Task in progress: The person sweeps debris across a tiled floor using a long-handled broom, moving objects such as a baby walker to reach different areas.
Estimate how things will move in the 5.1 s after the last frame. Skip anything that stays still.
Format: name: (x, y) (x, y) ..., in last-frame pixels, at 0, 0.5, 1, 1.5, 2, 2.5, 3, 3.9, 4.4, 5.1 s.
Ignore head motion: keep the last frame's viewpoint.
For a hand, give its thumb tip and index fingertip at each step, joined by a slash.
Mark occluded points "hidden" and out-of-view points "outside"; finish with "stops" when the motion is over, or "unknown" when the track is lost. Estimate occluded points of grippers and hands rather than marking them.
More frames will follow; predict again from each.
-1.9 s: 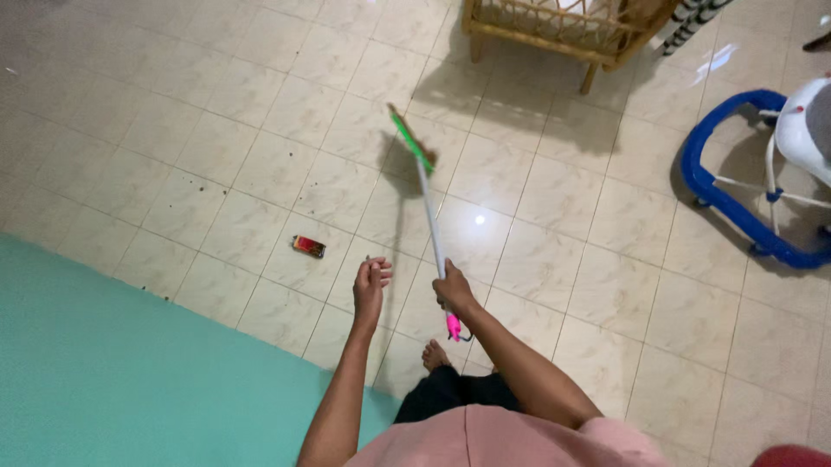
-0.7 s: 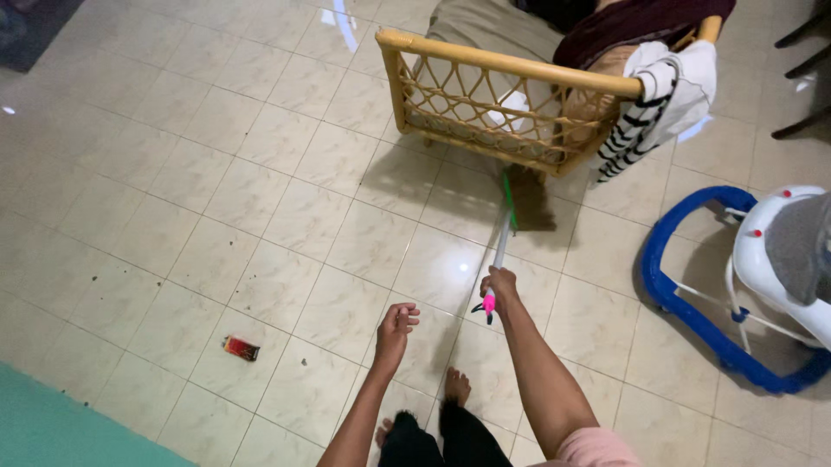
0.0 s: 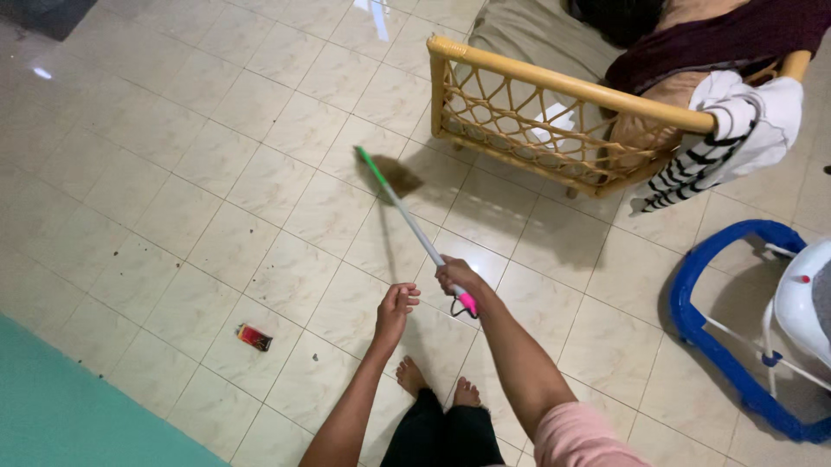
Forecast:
broom with green head and pink-tipped gray handle: (409, 222) (405, 225) (446, 236) (357, 271) (415, 334) (322, 435) outside (174, 463) (134, 443) (179, 371)
small red wrapper: (255, 337) (255, 337) (255, 337) (255, 337) (255, 337) (255, 337) outside (139, 281) stops
left hand: (404, 287)/(414, 286) (359, 292)/(371, 288) (349, 298)/(361, 295) (335, 327)/(347, 321) (360, 393)/(367, 382) outside outside outside outside outside
right hand: (435, 275)/(441, 255) (400, 276)/(408, 260) (430, 301)/(449, 283) (373, 306)/(378, 310) (423, 388)/(427, 388) outside outside outside (167, 445)/(175, 444) (225, 376)/(228, 368)

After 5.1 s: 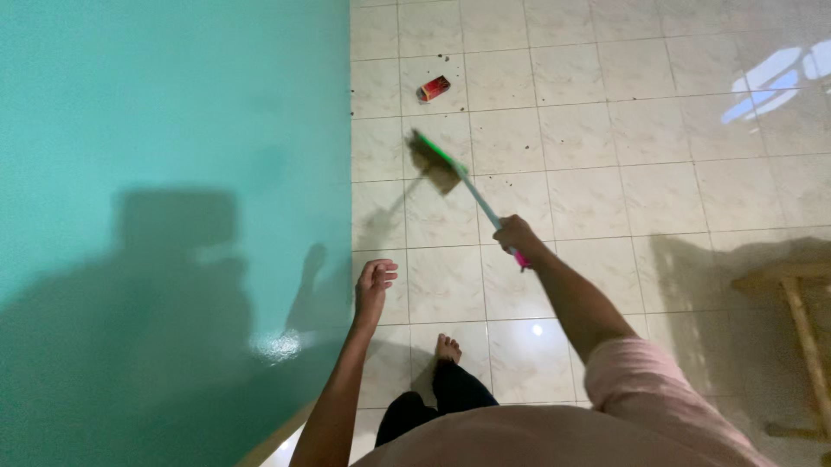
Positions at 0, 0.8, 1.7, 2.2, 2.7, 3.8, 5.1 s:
broom with green head and pink-tipped gray handle: (475, 196) (494, 188) (510, 162) (550, 210) (499, 145) (595, 199) (693, 229)
left hand: (382, 265)/(390, 264) (418, 204)/(425, 208) (429, 160)/(436, 169) (464, 164)/(470, 175) (445, 153)/(450, 163) (538, 73)/(539, 87) (635, 117)/(630, 130)
right hand: (493, 234)/(495, 231) (500, 220)/(507, 222) (494, 208)/(500, 206) (492, 220)/(490, 221) (468, 164)/(471, 169) (524, 189)/(528, 186) (655, 209)/(656, 220)

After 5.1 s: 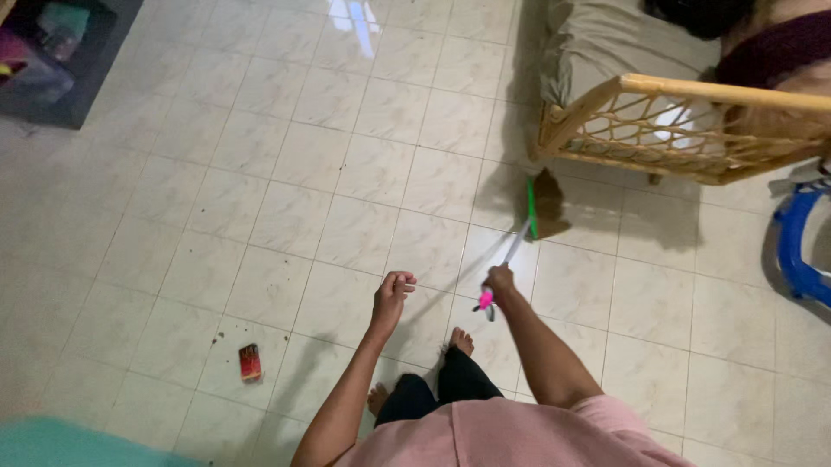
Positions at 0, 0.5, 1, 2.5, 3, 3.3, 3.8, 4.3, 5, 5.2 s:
broom with green head and pink-tipped gray handle: (515, 243) (383, 229) (511, 155) (503, 55) (431, 18) (499, 3) (484, 43) (492, 29) outside outside
left hand: (401, 274)/(409, 276) (383, 252)/(391, 253) (390, 194)/(399, 198) (398, 84)/(407, 94) (421, 47)/(430, 56) (436, 34)/(443, 42) outside/(419, 4) outside/(419, 18) outside outside
right hand: (487, 267)/(494, 263) (423, 257)/(419, 250) (476, 191)/(480, 190) (470, 87)/(470, 85) (465, 53)/(464, 51) (472, 40)/(470, 45) (438, 43)/(437, 42) (445, 44)/(444, 47) (472, 4)/(471, 4) (499, 4)/(498, 3)

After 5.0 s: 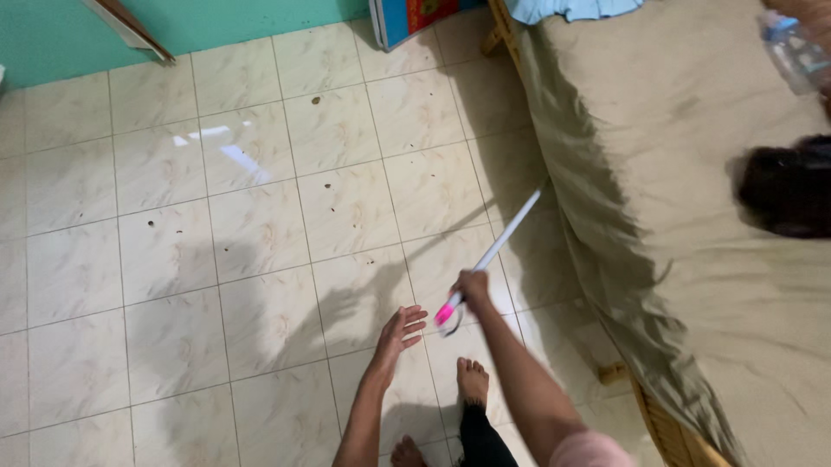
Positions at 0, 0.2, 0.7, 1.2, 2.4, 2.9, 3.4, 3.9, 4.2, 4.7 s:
broom with green head and pink-tipped gray handle: (509, 231) (513, 196) (459, 208) (430, 137) (370, 330) (486, 308) (413, 435) outside outside (534, 451)
left hand: (401, 308)/(419, 307) (409, 280)/(426, 281) (417, 256)/(434, 258) (379, 277)/(399, 276) (365, 396)/(392, 387) outside/(392, 453) outside outside outside outside
right hand: (457, 271)/(459, 279) (482, 231)/(482, 233) (508, 304)/(497, 290) (437, 187)/(438, 197) (449, 395)/(435, 365) (480, 364)/(479, 374) outside outside outside outside

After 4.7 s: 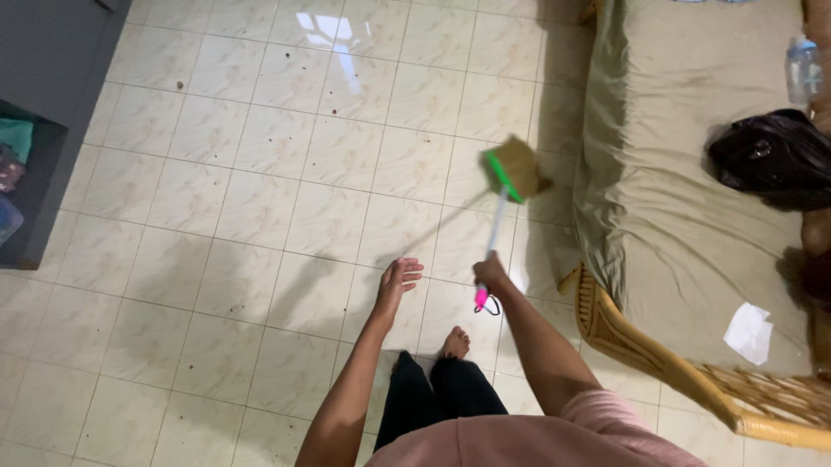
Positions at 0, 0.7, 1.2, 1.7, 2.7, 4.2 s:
broom with green head and pink-tipped gray handle: (497, 223) (468, 218) (451, 130) (401, 161) (369, 165) (414, 84)
left hand: (401, 259)/(417, 262) (416, 226)/(432, 232) (397, 189)/(415, 196) (399, 165)/(418, 173) (365, 157)/(386, 162) (383, 85)/(401, 92)
right hand: (471, 265)/(482, 254) (488, 273)/(487, 254) (472, 177)/(471, 160) (447, 197)/(442, 197) (428, 209)/(425, 197) (422, 138)/(426, 141)

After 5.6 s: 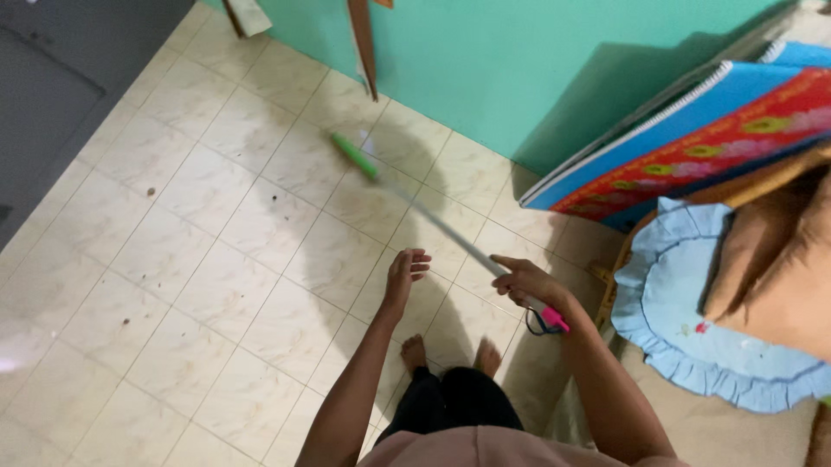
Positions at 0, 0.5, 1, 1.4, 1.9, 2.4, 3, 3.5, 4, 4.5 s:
broom with green head and pink-tipped gray handle: (445, 230) (432, 231) (415, 261) (399, 369) (433, 440) (378, 447) outside (404, 409) (382, 273) (460, 149)
left hand: (406, 251)/(423, 254) (392, 285)/(406, 279) (354, 344)/(363, 330) (380, 440)/(389, 422) outside outside outside outside (396, 345)/(407, 329) (400, 252)/(413, 244)
right hand: (500, 280)/(494, 263) (439, 286)/(445, 267) (451, 313)/(460, 314) (441, 377)/(450, 366) outside outside outside (426, 459)/(428, 457) (448, 303)/(447, 302) (456, 175)/(460, 178)

